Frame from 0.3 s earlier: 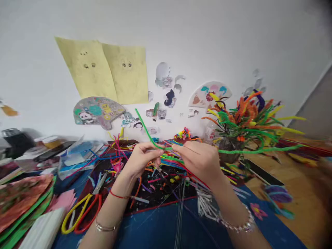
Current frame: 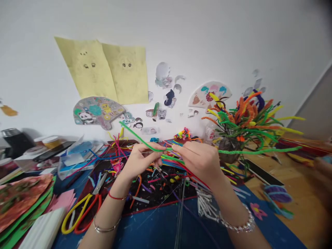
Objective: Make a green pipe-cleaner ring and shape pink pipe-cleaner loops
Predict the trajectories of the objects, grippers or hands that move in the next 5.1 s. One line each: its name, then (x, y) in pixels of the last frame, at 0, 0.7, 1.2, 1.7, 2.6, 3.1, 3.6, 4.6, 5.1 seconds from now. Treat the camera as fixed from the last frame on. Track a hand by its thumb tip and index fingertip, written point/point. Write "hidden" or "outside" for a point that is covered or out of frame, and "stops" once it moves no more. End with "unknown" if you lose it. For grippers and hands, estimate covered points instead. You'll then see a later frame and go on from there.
green pipe cleaner twisted on thin wire: (220, 151) (220, 152) (220, 151) (218, 152) (219, 152) (221, 151) (218, 151) (210, 157) (210, 158)
left hand: (163, 154)/(165, 151) (167, 155)/(162, 154) (167, 152)/(162, 150) (163, 145)/(159, 139) (164, 158)/(161, 155) (162, 152)/(159, 159) (159, 141)/(162, 152) (162, 143)/(160, 156) (160, 146)/(159, 155)
right hand: (180, 149)/(174, 148) (181, 150)/(174, 149) (179, 150)/(173, 149) (177, 151)/(173, 150) (180, 152)/(172, 153) (180, 150)/(174, 149) (178, 150)/(172, 149) (170, 150)/(168, 150) (170, 151)/(167, 152)

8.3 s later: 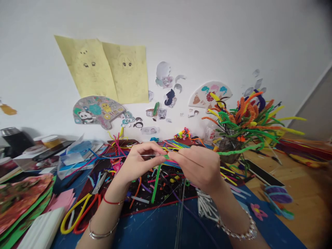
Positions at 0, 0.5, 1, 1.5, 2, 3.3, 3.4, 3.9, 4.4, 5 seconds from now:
green pipe cleaner twisted on thin wire: (220, 154) (221, 153) (221, 157) (219, 154) (215, 152) (211, 153) (213, 153) stops
left hand: (165, 159)/(163, 158) (165, 157)/(165, 154) (158, 152)/(164, 158) (165, 161)/(159, 159) (165, 154)/(158, 156) (163, 152)/(158, 149) (162, 149)/(158, 146) (159, 146)/(155, 143) (167, 158)/(162, 159) (163, 151)/(164, 146)
right hand: (177, 157)/(171, 156) (179, 157)/(171, 156) (178, 158)/(171, 158) (177, 159)/(170, 157) (175, 155)/(169, 152) (173, 155)/(166, 152) (175, 154)/(167, 151) (174, 153)/(167, 152) (172, 157)/(168, 154) (175, 154)/(169, 150)

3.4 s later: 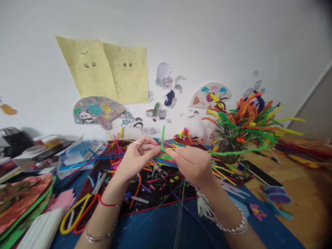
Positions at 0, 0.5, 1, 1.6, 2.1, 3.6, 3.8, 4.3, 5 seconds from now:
left hand: (162, 150)/(158, 146) (159, 146)/(155, 143) (167, 158)/(161, 159) (163, 151)/(164, 146) (159, 144)/(154, 142) (161, 145)/(159, 141) (162, 144)/(163, 148) (161, 152)/(158, 154) (163, 151)/(163, 149)

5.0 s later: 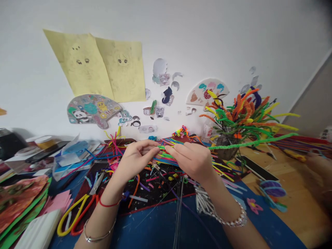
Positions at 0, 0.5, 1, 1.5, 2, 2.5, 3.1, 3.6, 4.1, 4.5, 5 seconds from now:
green pipe cleaner twisted on thin wire: (213, 148) (212, 150) (174, 143) (158, 152) (140, 146) (169, 127) (207, 161) (227, 161) (235, 156) (230, 173) (228, 167)
left hand: (160, 149)/(161, 148) (157, 142)/(158, 143) (134, 132)/(138, 135) (125, 131)/(130, 136) (92, 126)/(98, 129) (124, 128)/(130, 128) (155, 139)/(161, 140) (165, 143)/(165, 142) (168, 147)/(168, 144) (169, 153)/(170, 150) (166, 147)/(161, 136)
right hand: (170, 151)/(168, 149) (172, 151)/(166, 149) (180, 142)/(177, 145) (167, 154)/(168, 161) (174, 153)/(171, 160) (189, 133)/(186, 129) (173, 148)/(168, 140) (176, 149)/(173, 144) (175, 146)/(173, 146) (177, 152)/(175, 157) (177, 148)/(174, 151)

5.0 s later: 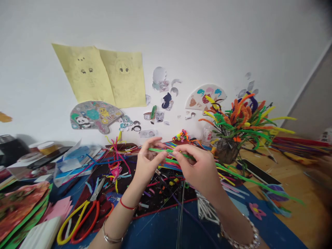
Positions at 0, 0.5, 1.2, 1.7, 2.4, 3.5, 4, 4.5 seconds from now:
green pipe cleaner twisted on thin wire: (226, 170) (228, 172) (216, 169) (208, 161) (222, 159) (234, 156) (221, 159) (227, 159)
left hand: (167, 151)/(162, 141) (165, 148)/(165, 150) (160, 146)/(161, 151) (161, 148)/(159, 154) (165, 149)/(159, 165) (163, 150)/(160, 155) (160, 145)/(160, 155) (162, 148)/(160, 158)
right hand: (177, 152)/(174, 155) (178, 145)/(177, 142) (170, 151)/(167, 149) (167, 156)/(163, 153) (172, 156)/(169, 153) (177, 151)/(171, 150) (177, 151)/(171, 151) (176, 157)/(171, 154)

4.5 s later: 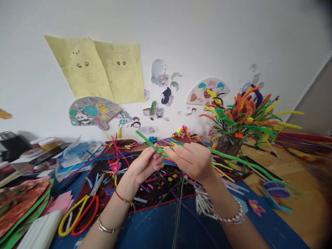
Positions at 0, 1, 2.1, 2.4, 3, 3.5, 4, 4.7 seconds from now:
green pipe cleaner twisted on thin wire: (226, 156) (232, 157) (228, 158) (229, 160) (231, 160) (227, 160) (221, 160) (226, 160)
left hand: (158, 145)/(157, 154) (158, 150)/(152, 151) (156, 143)/(156, 150) (161, 154)/(154, 161) (159, 150)/(156, 153) (157, 145)/(159, 148) (154, 144)/(152, 148) (160, 157)/(153, 155)

